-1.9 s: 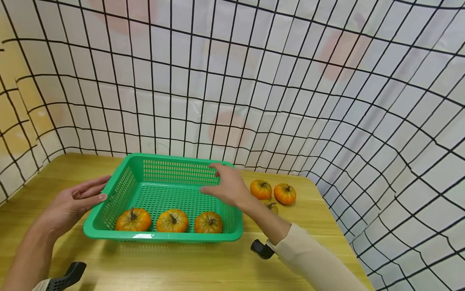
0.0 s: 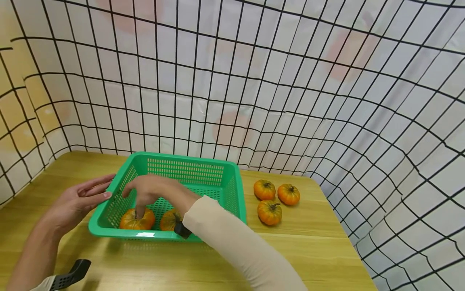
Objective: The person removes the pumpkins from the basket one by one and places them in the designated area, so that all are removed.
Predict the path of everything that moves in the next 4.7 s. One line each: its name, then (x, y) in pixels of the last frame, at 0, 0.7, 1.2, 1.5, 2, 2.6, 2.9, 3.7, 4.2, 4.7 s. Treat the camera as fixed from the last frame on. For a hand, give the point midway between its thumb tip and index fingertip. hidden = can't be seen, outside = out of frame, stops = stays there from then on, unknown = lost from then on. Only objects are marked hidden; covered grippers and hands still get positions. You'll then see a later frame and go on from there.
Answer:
small orange pumpkin: (137, 220) (137, 220) (137, 220) (137, 220) (138, 219) (139, 219) (139, 218) (139, 218) (155, 201) (172, 181)
right hand: (133, 209) (136, 218) (141, 215) (142, 216) (141, 218) (139, 220) (140, 220) (141, 218) (156, 200) (173, 179)

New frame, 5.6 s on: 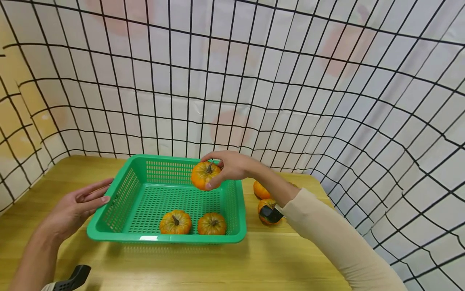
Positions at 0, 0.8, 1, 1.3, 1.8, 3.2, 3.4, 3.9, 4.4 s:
small orange pumpkin: (206, 176) (249, 183) (260, 187) (276, 193) (297, 200) (296, 215) stops
right hand: (206, 174) (249, 180) (260, 184) (276, 190) (297, 196) (297, 211) stops

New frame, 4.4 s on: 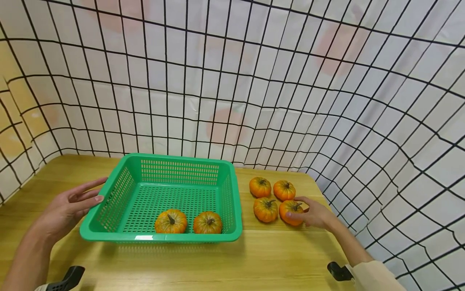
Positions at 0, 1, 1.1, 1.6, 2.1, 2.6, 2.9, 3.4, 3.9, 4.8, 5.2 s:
right hand: (293, 206) (274, 177) (267, 176) (238, 177) (210, 188) (189, 204) (180, 211) (175, 218) stops

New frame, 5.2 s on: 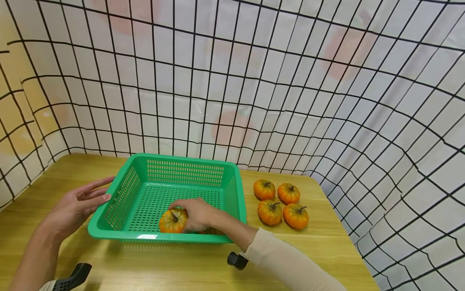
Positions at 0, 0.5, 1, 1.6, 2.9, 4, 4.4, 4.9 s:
small orange pumpkin: (174, 221) (179, 216) (192, 200) (223, 186) (273, 217) (280, 240) stops
right hand: (179, 220) (183, 215) (195, 200) (224, 186) (273, 217) (280, 240) stops

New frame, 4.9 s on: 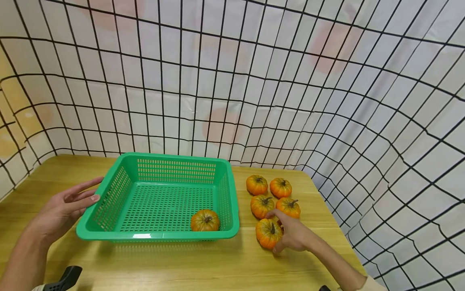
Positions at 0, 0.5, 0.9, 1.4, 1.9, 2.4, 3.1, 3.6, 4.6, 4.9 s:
small orange pumpkin: (206, 221) (206, 221) (206, 221) (206, 221) (206, 221) (206, 221) (203, 221) (201, 221) (195, 219) (194, 218)
right hand: (273, 235) (272, 228) (265, 203) (235, 193) (211, 205) (205, 215) (210, 215) (207, 216) (197, 219) (195, 217)

